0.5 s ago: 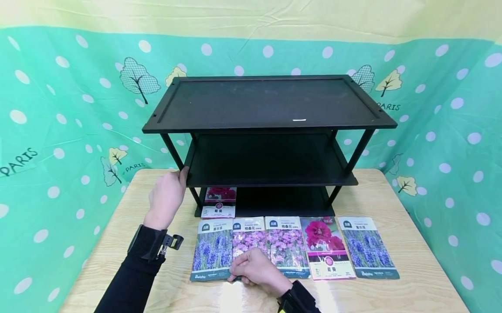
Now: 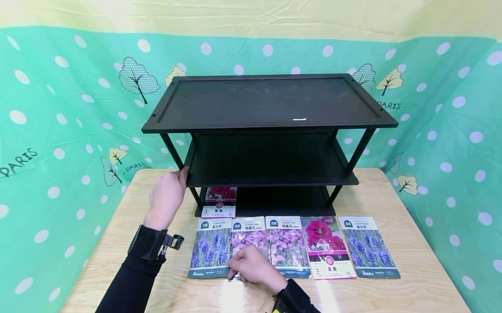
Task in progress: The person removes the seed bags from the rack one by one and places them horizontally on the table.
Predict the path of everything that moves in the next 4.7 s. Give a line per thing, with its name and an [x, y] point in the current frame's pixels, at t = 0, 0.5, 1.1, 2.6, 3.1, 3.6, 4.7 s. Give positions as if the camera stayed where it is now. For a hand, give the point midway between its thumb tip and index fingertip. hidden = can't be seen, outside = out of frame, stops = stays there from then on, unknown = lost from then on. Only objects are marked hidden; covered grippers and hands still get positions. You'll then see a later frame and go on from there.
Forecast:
right hand: [226, 271] [229, 264] [250, 245] [260, 243] [256, 231] [250, 226] [243, 222]

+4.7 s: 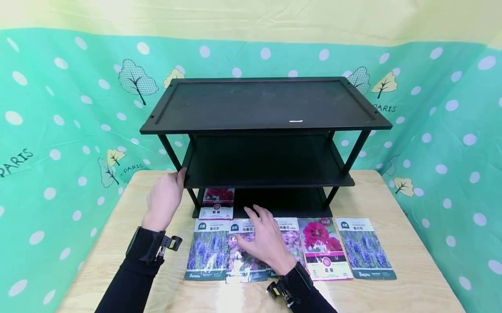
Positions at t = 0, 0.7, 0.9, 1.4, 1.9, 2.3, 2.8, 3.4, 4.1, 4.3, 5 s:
right hand: [241, 223] [231, 216] [231, 216] [229, 219] [228, 220] [228, 221] [231, 217] [237, 217] stops

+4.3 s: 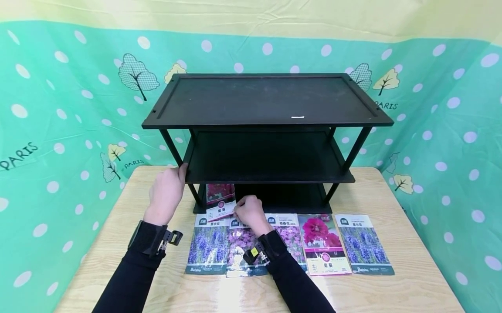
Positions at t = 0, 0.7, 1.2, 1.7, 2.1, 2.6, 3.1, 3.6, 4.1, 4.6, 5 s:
magenta hollyhock seed packet: [220, 197] [221, 199] [218, 203] [216, 207] [211, 209] [211, 212] [209, 219] [203, 220] [193, 226] [193, 231] [189, 237]
right hand: [237, 210] [237, 210] [234, 216] [232, 226] [228, 230] [232, 234] [230, 240] [219, 244] [207, 252] [204, 256] [199, 261]

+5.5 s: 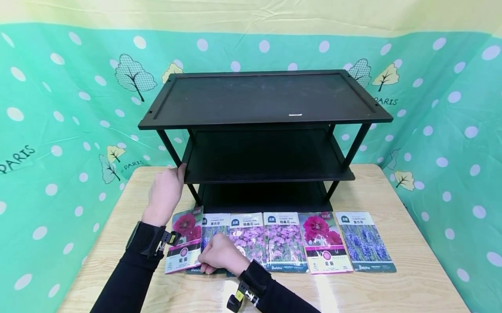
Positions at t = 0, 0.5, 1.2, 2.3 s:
magenta hollyhock seed packet: [184, 240] [180, 240] [175, 240] [175, 243]
right hand: [197, 266] [196, 268] [188, 270] [191, 275]

